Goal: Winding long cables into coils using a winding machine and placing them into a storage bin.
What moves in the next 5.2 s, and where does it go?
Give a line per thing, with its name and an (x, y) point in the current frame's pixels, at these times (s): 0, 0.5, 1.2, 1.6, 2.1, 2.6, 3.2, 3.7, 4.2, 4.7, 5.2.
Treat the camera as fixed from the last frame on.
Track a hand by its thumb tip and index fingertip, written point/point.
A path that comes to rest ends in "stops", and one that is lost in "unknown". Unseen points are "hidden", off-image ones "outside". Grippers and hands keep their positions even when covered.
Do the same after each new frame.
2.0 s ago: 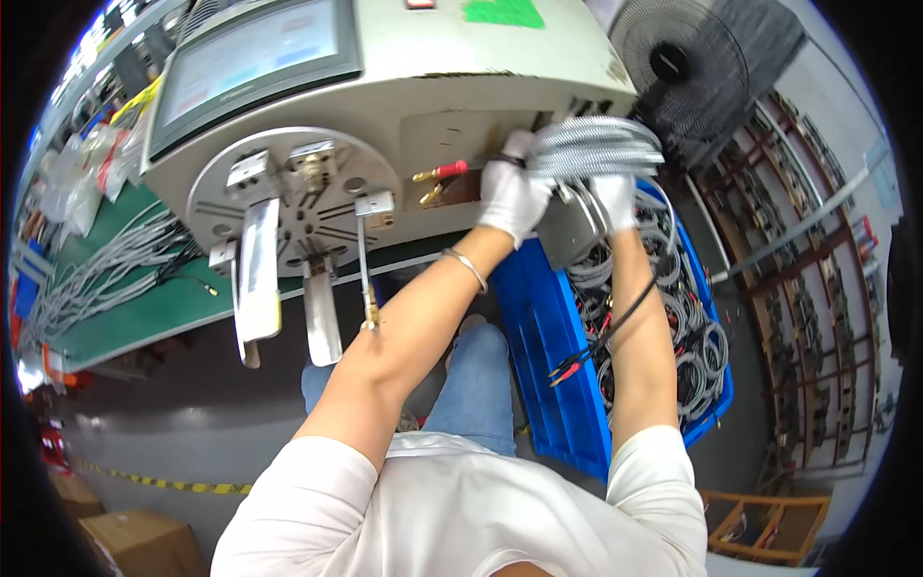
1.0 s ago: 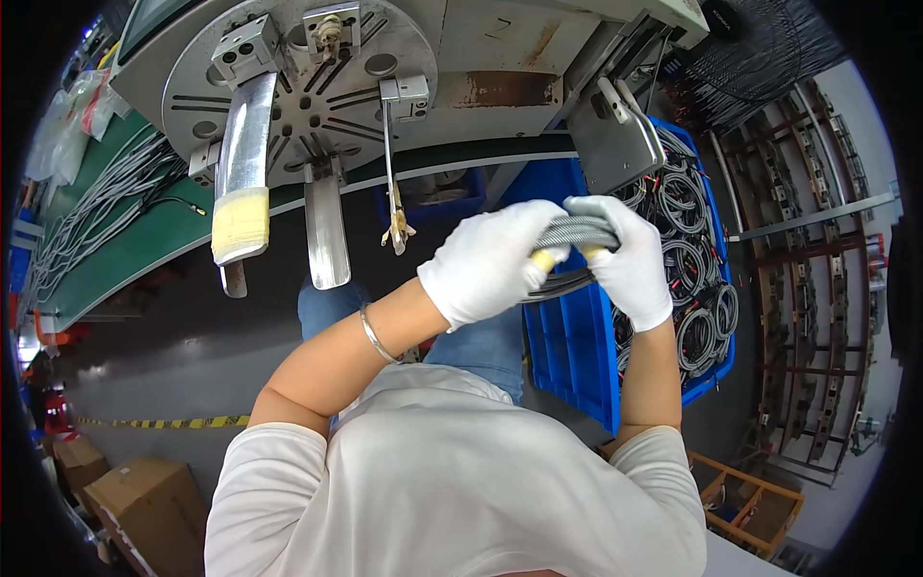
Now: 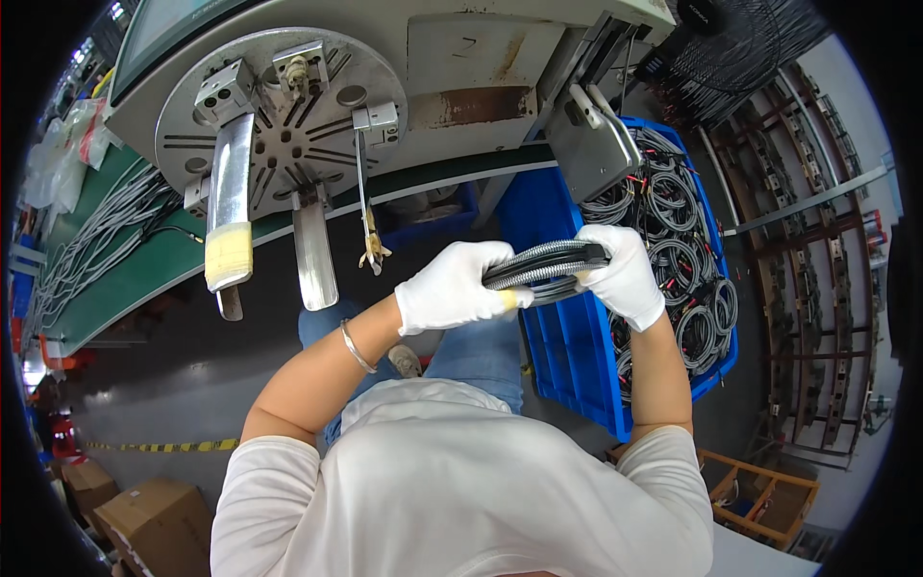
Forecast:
grey braided cable with banana plugs: (545, 268) (596, 264) (640, 58) (615, 58) (608, 53) (603, 206) (722, 214) hidden hidden hidden hidden
grey braided cable with banana plugs: hidden hidden hidden hidden hidden hidden hidden (108, 262) (103, 263) (32, 279) (107, 336)
left hand: (531, 297)/(521, 292) (576, 283)/(571, 257) (621, 99)/(610, 101) (578, 71)/(570, 79) (569, 70)/(555, 65) (539, 220)/(514, 231) (368, 335)/(357, 321) (158, 278)/(144, 267) (145, 219)/(141, 220) unknown
right hand: (571, 270)/(563, 255) (604, 249)/(581, 216) (674, 71)/(660, 65) (636, 60)/(629, 65) (622, 56)/(620, 68) (653, 232)/(657, 196) (707, 220)/(728, 209) (517, 287)/(514, 281) (489, 301)/(484, 297) (496, 289)/(490, 285) (552, 222)/(543, 213)

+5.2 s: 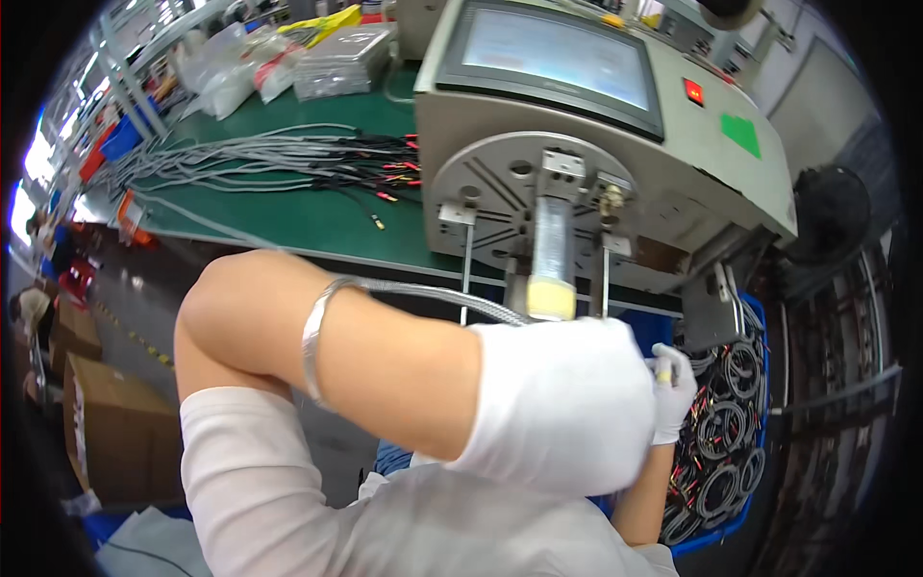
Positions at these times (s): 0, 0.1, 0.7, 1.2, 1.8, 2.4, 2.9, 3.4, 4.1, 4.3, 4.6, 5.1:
grey braided cable with banana plugs: (447, 296) (460, 284) (626, 229) (578, 201) (474, 210) (480, 220) (525, 239) (532, 254) (531, 264) (537, 259) (544, 258) (518, 408)
left hand: (591, 441)/(589, 415) (590, 408)/(589, 382) (587, 196)/(604, 186) (523, 226)/(544, 199) (381, 255)/(382, 247) (369, 257)/(369, 251) (371, 282)/(371, 276) (373, 299)/(372, 291) (439, 290)/(452, 243) (456, 323)/(445, 209) (492, 320)/(467, 202) (480, 404)/(492, 360)
right hand: (661, 360)/(657, 350) (692, 357)/(689, 348) (623, 246)/(633, 237) (611, 235)/(624, 233) (621, 225)/(628, 225) (702, 287)/(690, 281) unknown

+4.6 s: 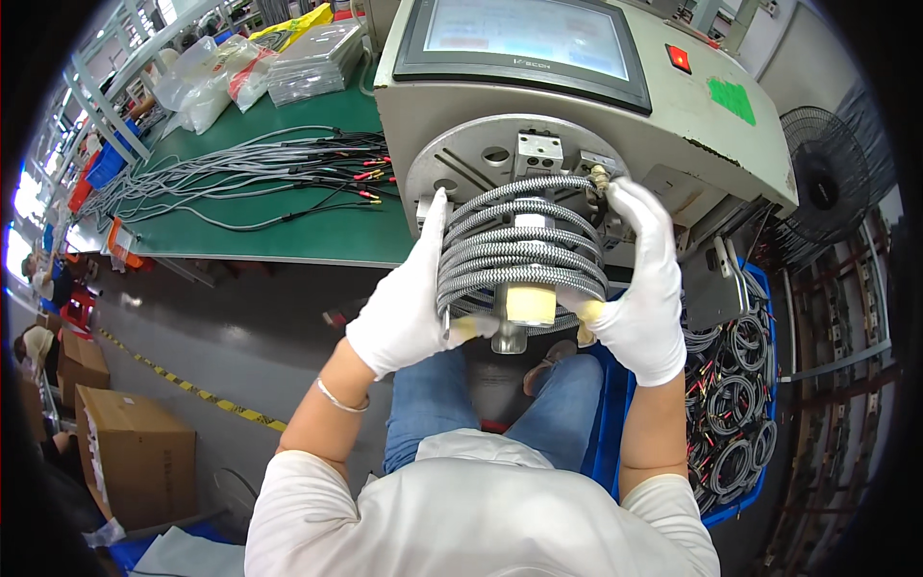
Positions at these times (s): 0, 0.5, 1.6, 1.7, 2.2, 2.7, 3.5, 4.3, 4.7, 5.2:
grey braided cable with banana plugs: (522, 254) (506, 416) (610, 385) (610, 381) (635, 445) (758, 421) (741, 238) (680, 388) (661, 368) (658, 365)
left hand: (481, 316)/(444, 196) (475, 404)/(482, 359) (608, 364)/(599, 360) (609, 345)/(603, 344) (662, 411)/(650, 412) (743, 352)/(749, 323) (725, 235)/(717, 221) (608, 332)/(611, 319) (637, 373)/(648, 328) (640, 365)/(653, 334)
right hand: (558, 286)/(623, 186) (552, 410)/(568, 377) (614, 376)/(629, 376) (610, 390)/(622, 387) (664, 382)/(674, 353) (797, 329)/(774, 335) (738, 234)/(739, 224) (704, 356)/(703, 337) (683, 371)/(682, 353) (670, 367)/(681, 359)

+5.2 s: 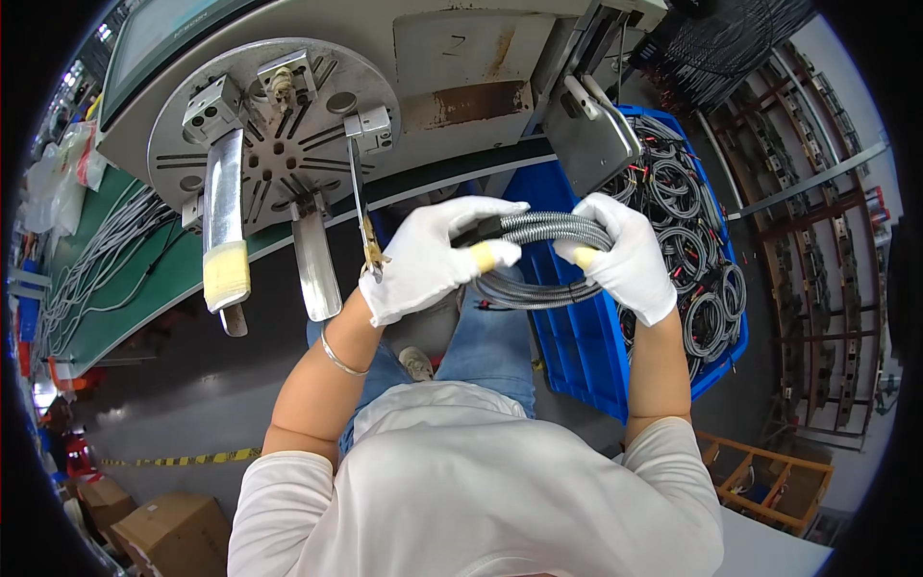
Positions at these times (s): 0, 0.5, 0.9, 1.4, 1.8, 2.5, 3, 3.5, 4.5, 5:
grey braided cable with banana plugs: (539, 254) (549, 242) (557, 268) (555, 244) (562, 246) (708, 201) (654, 63) (589, 44) (644, 269) hidden
left hand: (511, 264)/(519, 219) (526, 251)/(518, 250) (562, 334)/(546, 334) (527, 268)/(527, 250) (572, 273)/(552, 281) (647, 381)/(701, 332) (630, 98)/(621, 101) (558, 56)/(555, 70) (486, 327)/(488, 277) (239, 293)/(234, 284)
right hand: (559, 251)/(570, 238) (572, 218)/(593, 220) (553, 214)/(584, 220) (568, 198)/(603, 211) (566, 196)/(604, 218) (726, 182)/(724, 173) (692, 78)/(672, 79) (608, 52)/(596, 66) (667, 268)/(671, 260) (641, 253)/(645, 246)

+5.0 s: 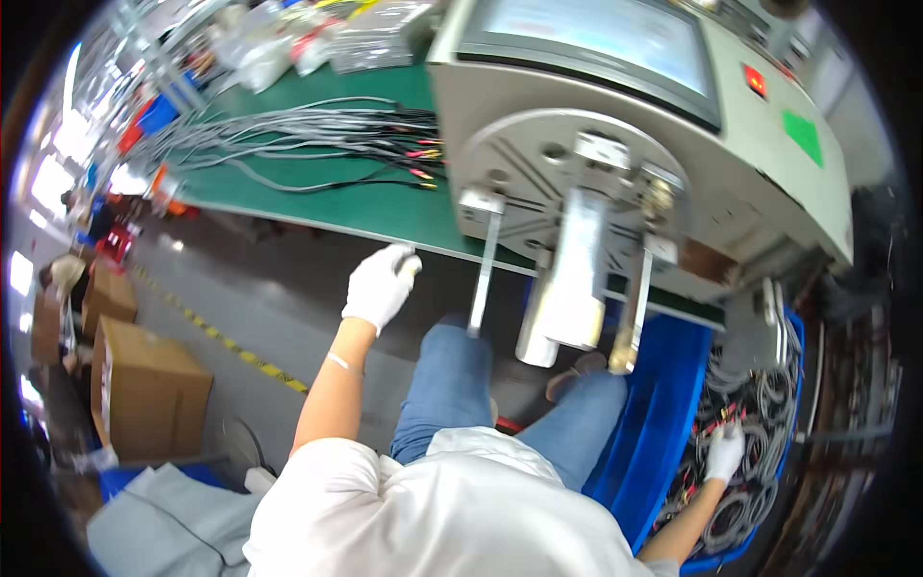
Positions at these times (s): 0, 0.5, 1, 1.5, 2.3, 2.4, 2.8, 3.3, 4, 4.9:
left hand: (415, 269)/(412, 257) (381, 202)/(381, 187) (108, 333)/(93, 219) (95, 372)/(70, 286) (138, 257)/(128, 211) (139, 254)/(130, 208) (141, 250)/(130, 205) (182, 222)/(172, 184) (199, 232)/(187, 195) (186, 243)/(171, 213)
right hand: (721, 432)/(727, 428) (729, 396)/(722, 396) (694, 539)/(702, 503) outside unknown

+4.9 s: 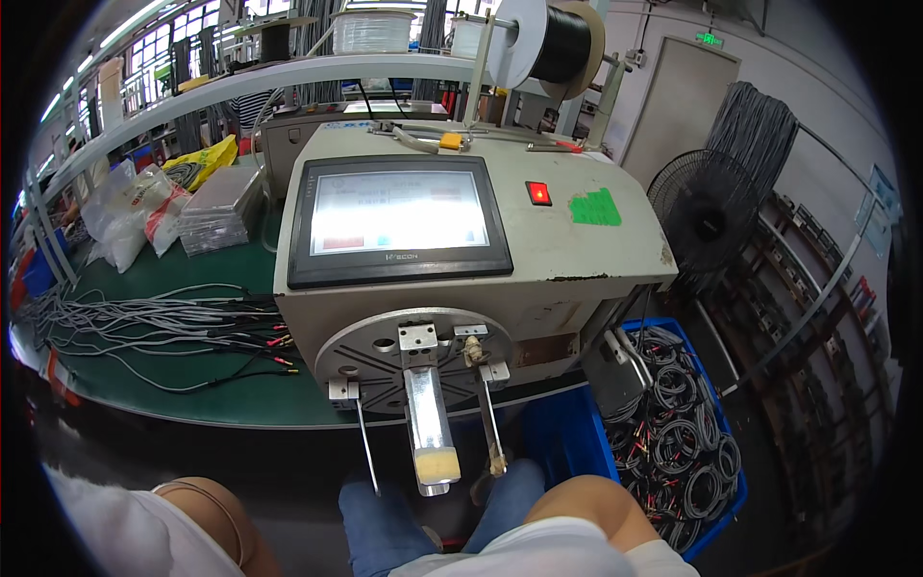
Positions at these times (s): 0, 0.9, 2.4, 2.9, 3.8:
grey braided cable with banana plugs: (173, 389) (173, 389) (122, 380) (279, 443) (290, 411)
left hand: (123, 465)/(100, 436) (213, 498)/(177, 468) (136, 331)/(142, 335) (443, 518)/(449, 518) (411, 379)/(415, 368)

